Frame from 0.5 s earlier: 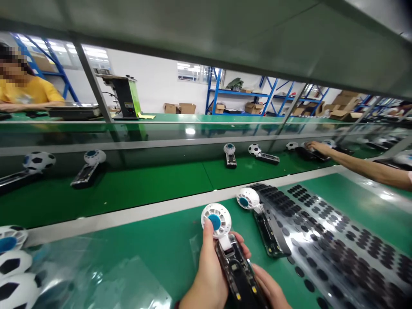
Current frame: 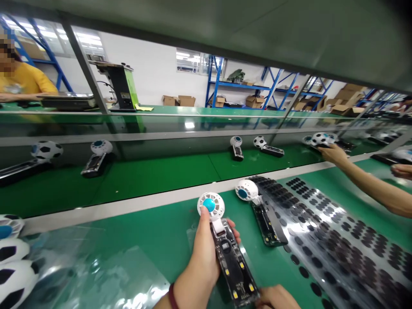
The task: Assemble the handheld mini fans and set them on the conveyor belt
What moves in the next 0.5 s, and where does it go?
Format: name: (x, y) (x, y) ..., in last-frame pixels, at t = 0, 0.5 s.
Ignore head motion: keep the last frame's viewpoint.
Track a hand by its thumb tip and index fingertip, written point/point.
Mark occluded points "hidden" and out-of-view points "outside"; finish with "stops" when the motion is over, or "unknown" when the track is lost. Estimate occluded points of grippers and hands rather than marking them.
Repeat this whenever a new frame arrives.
left hand: (206, 207)/(232, 224) (215, 209)/(226, 216)

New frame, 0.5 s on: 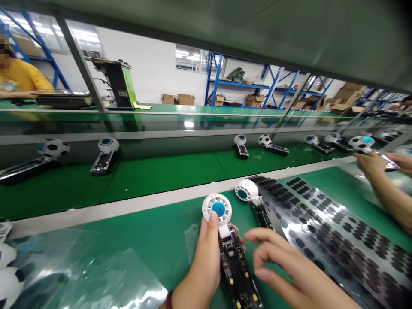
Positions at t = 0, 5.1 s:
white mini fan with black handle: (230, 249) (268, 145)
left hand: (214, 211)/(226, 218) (161, 156)/(158, 155)
right hand: (257, 271)/(260, 283) (212, 244)/(207, 233)

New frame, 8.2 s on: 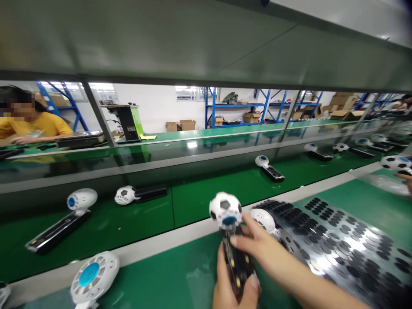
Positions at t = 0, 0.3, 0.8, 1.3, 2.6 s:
soccer-ball mini fan with black handle: (234, 242) (287, 172) stops
white mini fan with black handle: (270, 229) (270, 229) (270, 229) (270, 229) (225, 288)
left hand: (249, 275)/(224, 246) (244, 274)/(255, 272) (248, 285)/(231, 252) (243, 276)/(237, 253) (220, 242)/(214, 234)
right hand: (229, 230)/(226, 213) (220, 178)/(219, 177) unknown

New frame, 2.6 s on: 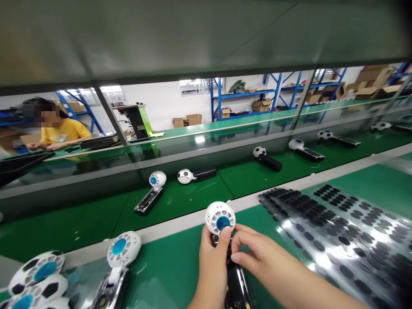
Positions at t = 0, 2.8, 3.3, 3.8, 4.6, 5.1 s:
white mini fan with black handle: (229, 256) (295, 162) stops
soccer-ball mini fan with black handle: (196, 175) (223, 229) (230, 243) (236, 244) (238, 241) (240, 240)
left hand: (225, 222)/(221, 218) (223, 227)/(219, 218) (229, 228)/(230, 223) (225, 227)/(225, 220) (228, 230)/(223, 222) (227, 231)/(224, 223)
right hand: (236, 252)/(239, 260) (247, 246)/(236, 234) unknown

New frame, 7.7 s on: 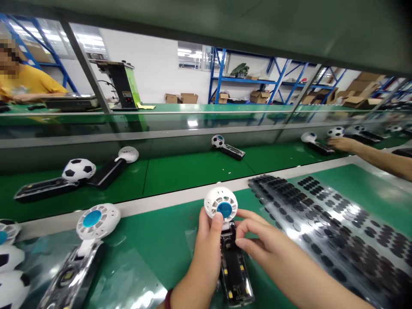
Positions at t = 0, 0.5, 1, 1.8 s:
right hand: (242, 237)/(245, 249) (234, 240)/(239, 248) (236, 243)/(236, 248) (231, 244)/(229, 221)

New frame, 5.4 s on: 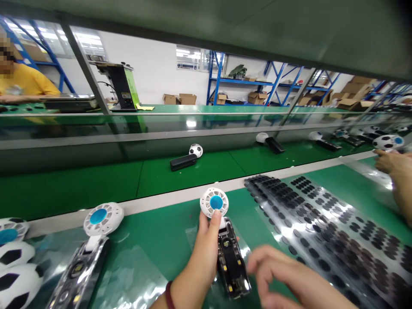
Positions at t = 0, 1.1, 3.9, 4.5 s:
white mini fan with black handle: (225, 242) (224, 237) (214, 155) (214, 155)
soccer-ball mini fan with black handle: (187, 158) (187, 158) (224, 251) (227, 254)
left hand: (218, 208)/(216, 206) (216, 208)/(213, 201) (204, 204)/(229, 219) (207, 208)/(234, 225)

